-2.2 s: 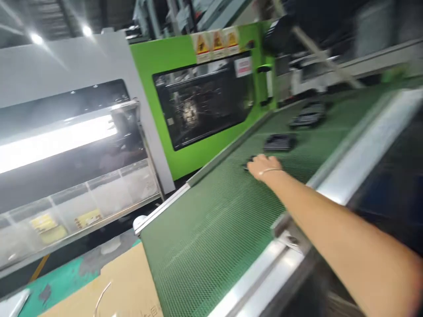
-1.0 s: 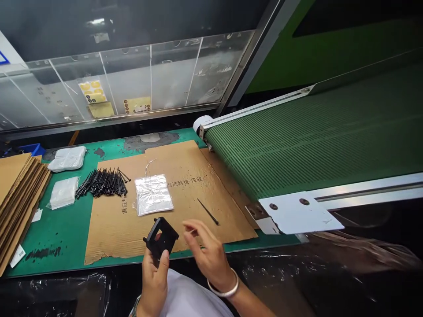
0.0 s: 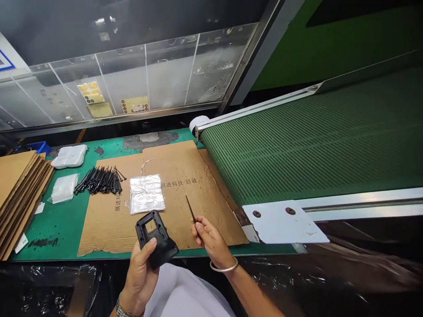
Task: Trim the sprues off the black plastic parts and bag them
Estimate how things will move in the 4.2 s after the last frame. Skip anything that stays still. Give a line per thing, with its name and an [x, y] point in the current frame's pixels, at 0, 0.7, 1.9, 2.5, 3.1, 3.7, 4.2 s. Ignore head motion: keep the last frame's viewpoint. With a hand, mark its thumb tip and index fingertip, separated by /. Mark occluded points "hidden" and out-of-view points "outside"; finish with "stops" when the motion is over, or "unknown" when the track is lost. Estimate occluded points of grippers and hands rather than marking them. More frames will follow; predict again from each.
black plastic molded part: [157, 239] [156, 249] [165, 262] [178, 293] outside [175, 268] [166, 248]
thin black plastic stick: [192, 214] [154, 270] [181, 279] [182, 246] [184, 282] [206, 226] [185, 212]
left hand: [155, 238]/[152, 230] [155, 244]/[157, 241] [165, 264]/[165, 260] [171, 288]/[175, 264] [169, 282]/[183, 284] [154, 247]/[165, 243] [148, 240]/[155, 230]
right hand: [195, 220]/[191, 223] [172, 269]/[171, 279] [192, 280]/[193, 289] [192, 252]/[195, 266] [198, 281]/[208, 297] [211, 239]/[209, 258] [188, 223]/[185, 241]

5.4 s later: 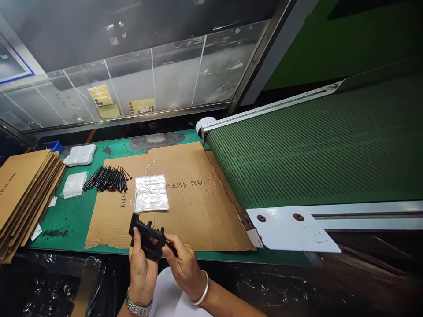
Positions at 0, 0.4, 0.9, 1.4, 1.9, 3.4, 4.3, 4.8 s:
black plastic molded part: [148, 238] [155, 266] [152, 265] [135, 269] [138, 252] [170, 222] stops
thin black plastic stick: [165, 241] [152, 245] [156, 259] [175, 217] [195, 216] stops
left hand: [140, 228]/[143, 226] [155, 246]/[155, 236] [150, 247]/[149, 234] [144, 253]/[154, 235] [146, 238]/[149, 231] [141, 275]/[140, 271] [130, 271]/[131, 273] [125, 240]/[129, 242]
right hand: [168, 242]/[164, 240] [169, 247]/[175, 259] [177, 268]/[181, 282] [183, 222]/[185, 232] [164, 249]/[161, 228] [148, 200]/[147, 198] [143, 205]/[144, 200] [141, 194]/[143, 196]

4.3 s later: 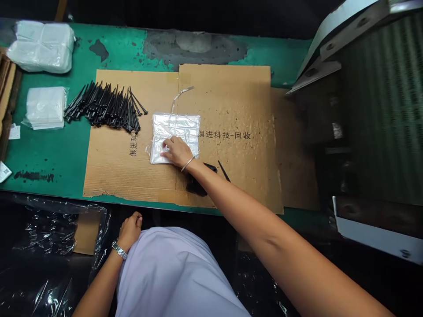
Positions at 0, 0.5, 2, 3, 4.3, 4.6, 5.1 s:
black plastic molded part: [200, 180] [200, 180] [200, 180] [200, 180] [207, 178] [213, 179] [194, 189]
clear plastic bag: [175, 138] [173, 139] [210, 225] [217, 236] [172, 184] [177, 183] [187, 189]
left hand: [142, 219]/[143, 219] [142, 200]/[145, 199] [210, 204]/[200, 207] [220, 209]/[209, 214] [158, 181]/[163, 173] [164, 178]/[166, 172] [180, 198]/[183, 186]
right hand: [162, 154]/[163, 148] [163, 139]/[165, 143] [245, 239]/[228, 230] [247, 231]/[239, 229] [222, 187]/[218, 186] [229, 194]/[216, 195] [216, 201]/[204, 199]

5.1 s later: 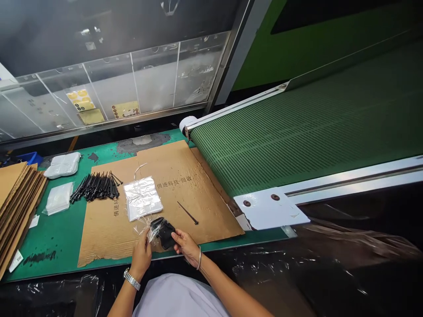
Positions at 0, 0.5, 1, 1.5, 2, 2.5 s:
black plastic molded part: [164, 232] [158, 229] [153, 239] [109, 283] outside outside
clear plastic bag: [152, 231] [156, 229] [160, 246] [120, 285] outside outside
left hand: [148, 240]/[150, 230] [165, 239]/[168, 233] [151, 256]/[133, 246] [114, 279]/[107, 277] outside outside
right hand: [169, 233]/[168, 237] [169, 232]/[168, 222] [164, 237]/[162, 234] [157, 274]/[149, 255] outside outside

